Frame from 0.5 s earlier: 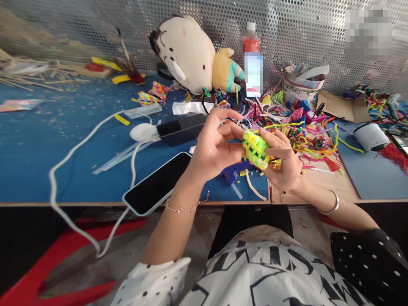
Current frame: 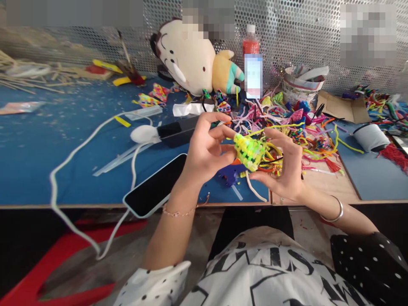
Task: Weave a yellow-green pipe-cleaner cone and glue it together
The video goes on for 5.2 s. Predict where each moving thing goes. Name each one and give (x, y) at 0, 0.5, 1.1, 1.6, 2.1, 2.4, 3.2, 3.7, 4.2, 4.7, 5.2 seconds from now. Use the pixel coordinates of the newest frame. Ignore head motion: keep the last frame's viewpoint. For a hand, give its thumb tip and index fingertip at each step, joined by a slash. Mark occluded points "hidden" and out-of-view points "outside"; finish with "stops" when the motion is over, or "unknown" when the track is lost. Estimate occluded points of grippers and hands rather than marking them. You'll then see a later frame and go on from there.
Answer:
yellow-green woven pipe-cleaner cone: (250, 151) (255, 158) (257, 172) (257, 175) (247, 183) (243, 190) (253, 174) (252, 168) (252, 171) (253, 174) (254, 167)
left hand: (245, 152)/(228, 122) (251, 168)/(247, 141) (253, 180)/(248, 160) (254, 182)/(240, 169) (253, 194)/(251, 163) (251, 199)/(253, 172) (254, 185)/(249, 164) (251, 179)/(245, 163) (250, 182)/(244, 165) (248, 183)/(247, 166) (253, 186)/(247, 164)
right hand: (246, 175)/(262, 142) (259, 165)/(255, 156) (258, 180)/(255, 175) (258, 182)/(255, 176) (249, 189)/(246, 183) (246, 198)/(249, 181) (263, 170)/(263, 173) (255, 178)/(257, 165) (254, 181)/(254, 165) (257, 183)/(253, 166) (267, 177)/(258, 165)

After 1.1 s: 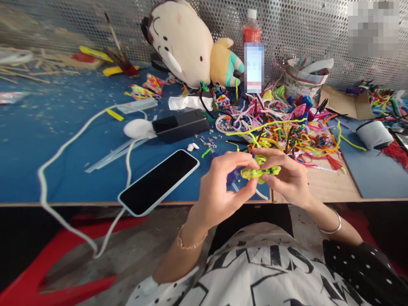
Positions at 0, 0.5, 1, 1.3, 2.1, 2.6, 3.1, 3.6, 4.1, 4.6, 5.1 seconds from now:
yellow-green woven pipe-cleaner cone: (260, 171) (260, 174) (249, 182) (244, 190) (255, 173) (254, 166) (254, 169) (254, 172) (256, 165) (252, 168) (256, 178)
left hand: (255, 178)/(251, 159) (257, 181)/(243, 168) (255, 194)/(253, 161) (253, 199)/(256, 170) (256, 184)/(250, 162) (253, 177)/(246, 160) (251, 180)/(246, 163) (249, 181)/(249, 164) (254, 185)/(249, 162) (250, 177)/(244, 168) (251, 182)/(255, 182)
right hand: (260, 179)/(258, 174) (261, 181)/(258, 175) (251, 189)/(248, 182) (248, 197)/(251, 180) (266, 169)/(265, 171) (256, 176)/(258, 163) (256, 180)/(255, 163) (259, 182)/(255, 164) (269, 176)/(261, 163) (264, 182)/(257, 177) (259, 184)/(252, 178)

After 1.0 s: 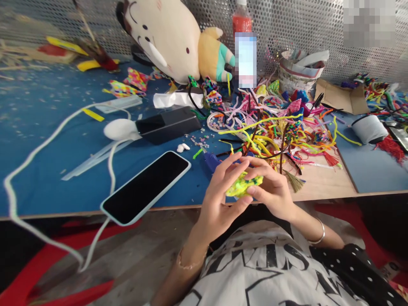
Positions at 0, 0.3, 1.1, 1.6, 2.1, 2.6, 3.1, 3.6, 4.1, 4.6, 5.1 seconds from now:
yellow-green woven pipe-cleaner cone: (243, 184) (238, 193) (249, 174) (248, 166) (248, 169) (249, 173) (250, 166) (246, 169) (251, 179) (248, 184) (247, 188)
left hand: (250, 196)/(247, 163) (248, 201)/(250, 172) (251, 185)/(244, 162) (248, 178)/(240, 160) (247, 181)/(239, 164) (244, 182)/(242, 165) (250, 186)/(243, 163) (245, 179)/(238, 169) (246, 183)/(250, 183) (250, 190)/(253, 174) (252, 192)/(257, 177)
right hand: (245, 192)/(242, 185) (243, 201)/(245, 182) (261, 170)/(260, 171) (251, 177)/(253, 162) (251, 181)/(250, 163) (254, 183)/(249, 165) (265, 176)/(255, 165) (259, 183)/(252, 178) (255, 185)/(246, 179) (254, 190)/(249, 186) (257, 189)/(251, 181)

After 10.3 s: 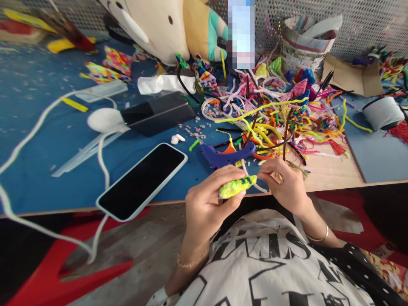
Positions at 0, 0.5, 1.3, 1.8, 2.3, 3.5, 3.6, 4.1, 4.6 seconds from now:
right hand: (261, 172)/(260, 175) (270, 167)/(258, 163) (268, 166)/(261, 170) (269, 170)/(260, 171) (265, 168)/(262, 169) (270, 171)/(256, 171) (271, 172)/(255, 170) (267, 166)/(253, 168) (264, 165)/(254, 168)

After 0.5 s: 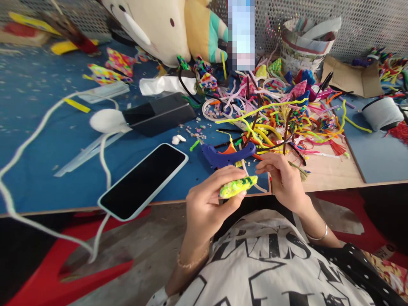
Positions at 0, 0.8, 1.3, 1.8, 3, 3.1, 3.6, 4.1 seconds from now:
right hand: (269, 167)/(258, 163) (268, 166)/(261, 170) (269, 170)/(259, 171) (265, 168)/(261, 169) (270, 171)/(256, 171) stops

